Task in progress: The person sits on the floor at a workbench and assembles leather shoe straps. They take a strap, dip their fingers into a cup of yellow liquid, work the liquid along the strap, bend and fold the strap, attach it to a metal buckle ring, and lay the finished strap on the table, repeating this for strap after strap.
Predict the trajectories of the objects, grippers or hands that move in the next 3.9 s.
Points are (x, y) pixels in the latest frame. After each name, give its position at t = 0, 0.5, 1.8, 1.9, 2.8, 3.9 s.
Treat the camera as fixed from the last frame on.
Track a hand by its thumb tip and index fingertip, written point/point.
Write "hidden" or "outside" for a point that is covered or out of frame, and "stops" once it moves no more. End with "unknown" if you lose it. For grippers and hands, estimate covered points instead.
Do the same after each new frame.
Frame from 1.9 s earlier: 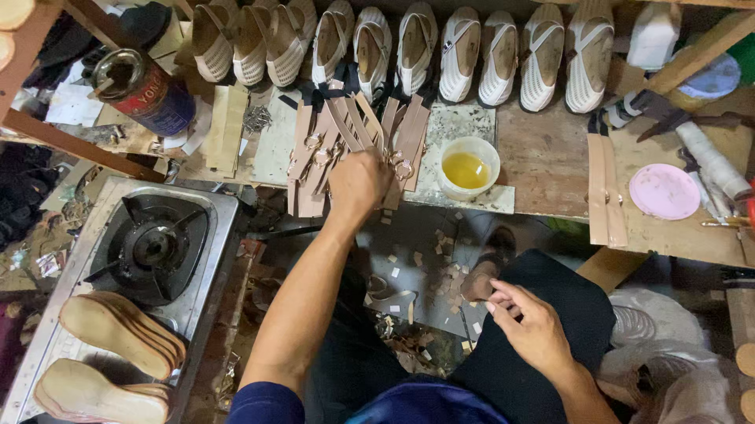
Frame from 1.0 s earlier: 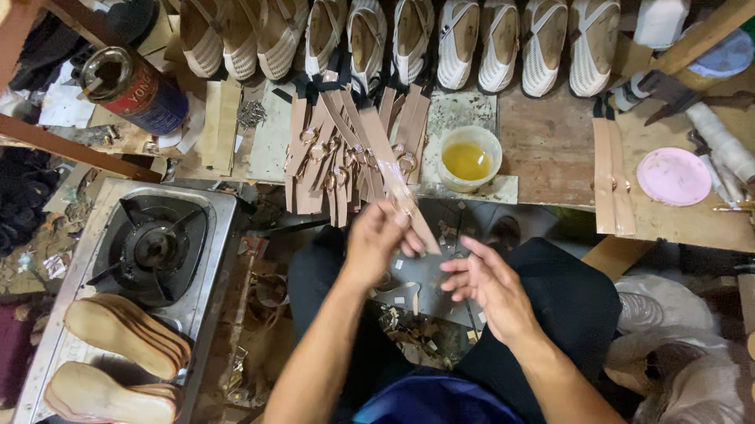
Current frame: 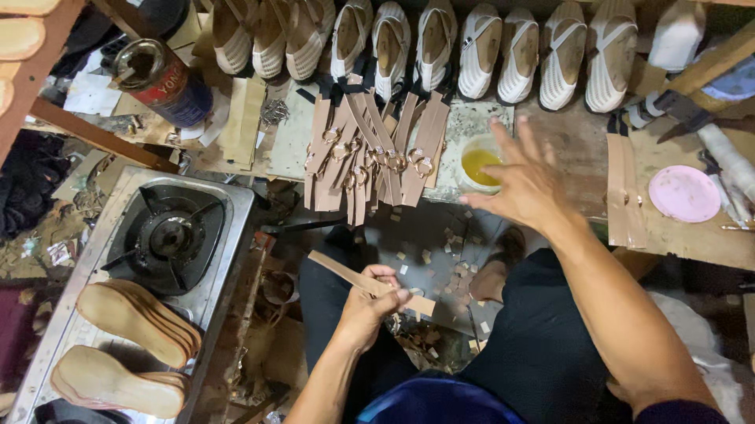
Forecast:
tan leather strap with ring: (370, 284) (379, 280) (373, 279) (375, 276) (567, 221) (596, 181)
left hand: (403, 294)/(392, 275) (414, 283)/(404, 271) (401, 274)/(391, 268) (401, 273)/(393, 266) (467, 303)/(463, 266) (442, 314)/(445, 292)
right hand: (466, 207)/(484, 175) (476, 201)/(493, 185) (461, 306)/(444, 293) (466, 299)/(449, 284) (597, 246)/(619, 221) (621, 197)/(626, 183)

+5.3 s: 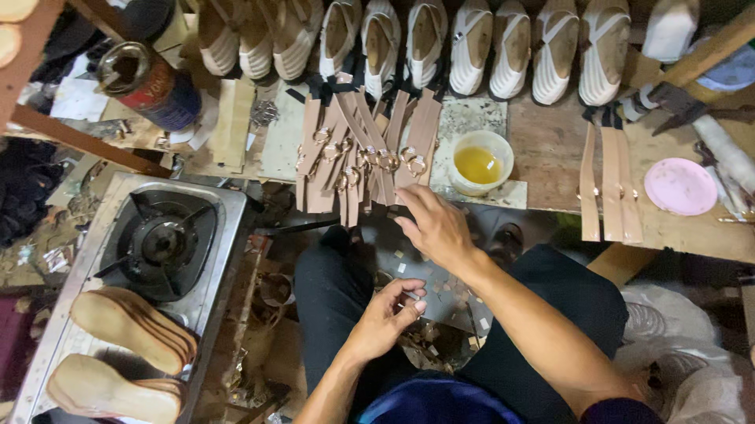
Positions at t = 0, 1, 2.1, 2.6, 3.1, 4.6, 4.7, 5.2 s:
tan leather strap with ring: (419, 147) (350, 267) (362, 264) (359, 266) (362, 267) (409, 296) (406, 292) (420, 294)
left hand: (423, 307)/(424, 286) (388, 261)/(394, 264) (395, 264)/(403, 261) (395, 266)/(403, 264) (394, 270)/(404, 267) (405, 245)/(412, 237) (403, 248)/(410, 238) (420, 245)/(431, 229)
right hand: (399, 221)/(401, 190) (462, 230)/(471, 209) (442, 289)/(417, 277) (454, 283)/(434, 268) (456, 288)/(438, 269) (458, 208)/(471, 172) (464, 196)/(480, 167) (443, 250)/(428, 227)

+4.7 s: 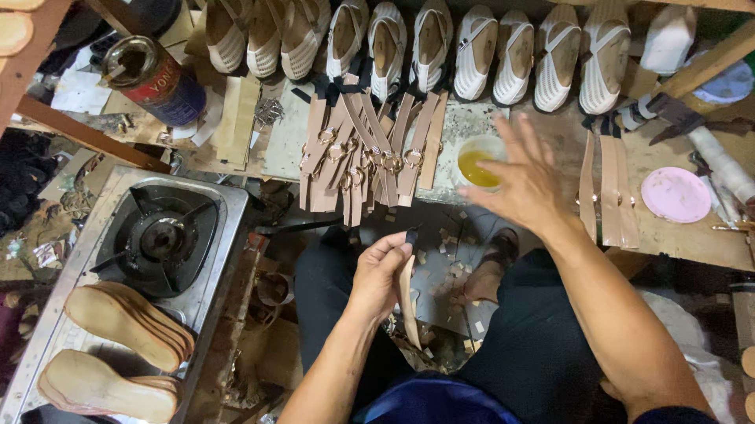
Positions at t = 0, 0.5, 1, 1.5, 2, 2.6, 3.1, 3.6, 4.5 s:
tan leather strap with ring: (407, 292) (423, 294) (423, 295) (414, 271) (533, 227) (572, 180) stops
tan leather strap with ring: (433, 141) (433, 141) (433, 141) (433, 141) (433, 141) (433, 141) (433, 141) (435, 134) (377, 251)
left hand: (406, 249)/(413, 240) (424, 246)/(434, 231) (429, 256)/(440, 227) (401, 237)/(400, 210) (413, 242)/(405, 213) (394, 264)/(395, 244) (392, 265)/(397, 252) (382, 268)/(387, 256) (400, 268)/(398, 253)
right hand: (467, 200)/(483, 172) (447, 252)/(434, 230) (462, 246)/(439, 227) (434, 293)/(440, 247) (548, 239)/(564, 211) (601, 166)/(612, 141) (439, 217)/(437, 193) (427, 191)/(418, 163) (471, 205)/(486, 188)

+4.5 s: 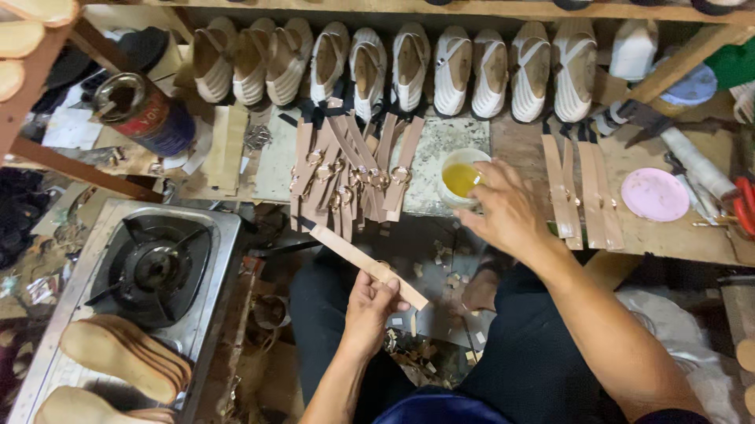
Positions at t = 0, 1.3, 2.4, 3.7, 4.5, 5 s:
tan leather strap with ring: (369, 266) (351, 275) (358, 270) (410, 270) (398, 292) (413, 302)
left hand: (394, 281)/(391, 267) (384, 278)/(389, 276) (397, 272)/(395, 274) (396, 272)/(394, 249) (397, 252)/(401, 244) (413, 253)/(423, 235)
right hand: (459, 215)/(472, 198) (454, 199)/(458, 158) (436, 296)/(416, 278) (427, 297)/(429, 252) (463, 189)/(481, 187) (440, 255)/(419, 232)

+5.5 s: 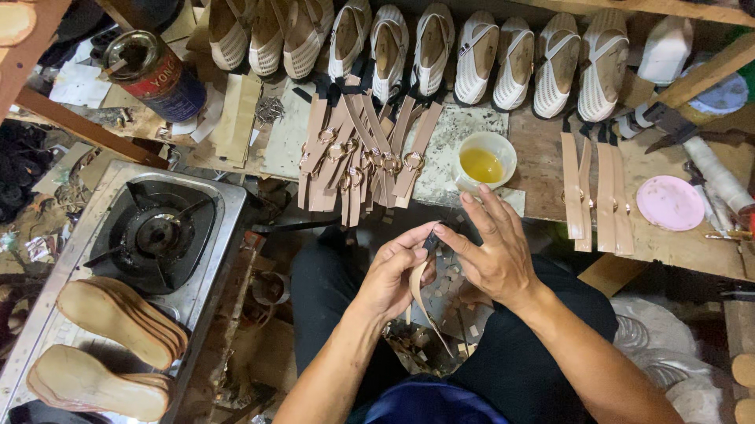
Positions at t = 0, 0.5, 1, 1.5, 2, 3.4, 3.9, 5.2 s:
tan leather strap with ring: (418, 294) (409, 291) (414, 282) (505, 241) (552, 190) stops
tan leather strap with ring: (416, 152) (416, 152) (416, 152) (416, 152) (416, 152) (447, 163) (361, 263) (370, 273)
left hand: (423, 253)/(438, 227) (411, 249)/(426, 229) (407, 236)/(414, 216) (411, 234)/(412, 209) (407, 255)/(412, 235) (392, 259)/(400, 246) (392, 254)/(390, 244) (412, 273)/(405, 261)
right hand: (460, 243)/(434, 227) (455, 245)/(432, 229) (442, 271)/(441, 238) (517, 260)/(531, 227) (559, 188)/(574, 155) (466, 183)/(472, 164) (468, 210)/(480, 188) (456, 300)/(435, 284)

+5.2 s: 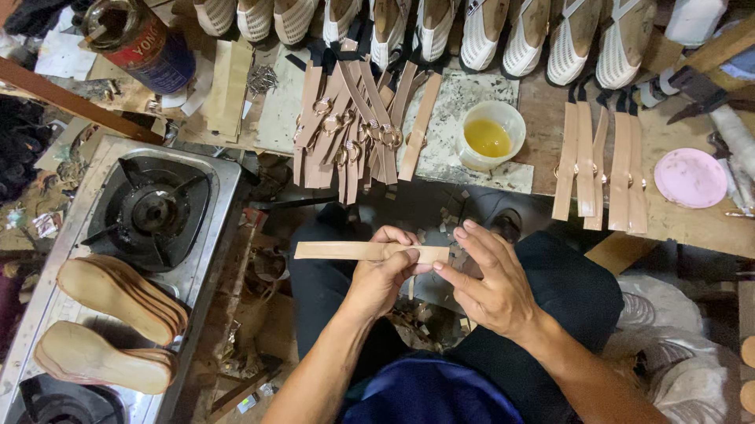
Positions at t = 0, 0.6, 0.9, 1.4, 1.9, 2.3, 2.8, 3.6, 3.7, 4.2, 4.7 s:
tan leather strap with ring: (370, 252) (371, 252) (413, 269) (422, 248) (409, 264) (415, 264) (416, 267) (408, 260) (410, 259) (416, 273) (423, 274)
left hand: (414, 252)/(406, 240) (412, 254)/(406, 243) (440, 294)/(450, 277) (401, 222)/(410, 219) (409, 218)/(419, 205) (413, 218)/(427, 200) (420, 238)/(438, 210) (403, 227)/(419, 201) (405, 224)/(421, 199) (407, 236)/(435, 205) (412, 236)/(436, 209)
right hand: (458, 280)/(437, 264) (468, 271)/(448, 258) (453, 270)/(455, 231) (439, 269)/(444, 225) (479, 170)/(494, 152) (448, 233)/(441, 205) (466, 226)/(442, 203) (476, 183)/(484, 170) (455, 221)/(452, 197) (463, 217)/(436, 198) (463, 231)/(442, 213)

